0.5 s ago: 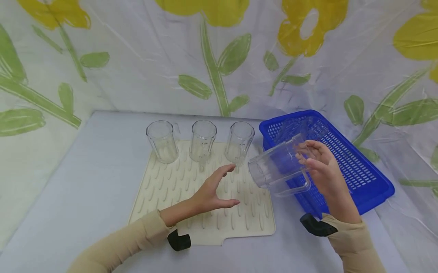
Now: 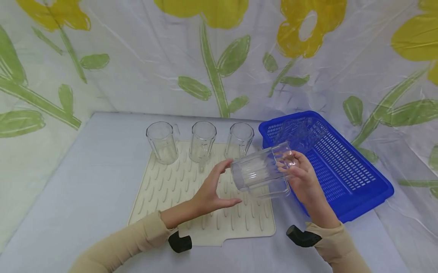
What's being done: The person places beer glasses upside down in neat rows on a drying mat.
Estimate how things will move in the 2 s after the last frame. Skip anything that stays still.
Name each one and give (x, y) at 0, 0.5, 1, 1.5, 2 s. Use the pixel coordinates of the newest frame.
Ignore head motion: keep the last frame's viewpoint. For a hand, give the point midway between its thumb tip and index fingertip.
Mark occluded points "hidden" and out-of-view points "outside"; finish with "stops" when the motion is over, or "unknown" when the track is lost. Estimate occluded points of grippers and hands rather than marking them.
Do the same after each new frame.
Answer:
clear beer mug with handle: (262, 168) (251, 172) (251, 173) (246, 172) (236, 174)
left hand: (232, 182) (226, 181) (224, 181) (220, 175) (210, 173)
right hand: (287, 159) (275, 162) (274, 163) (267, 166) (256, 173)

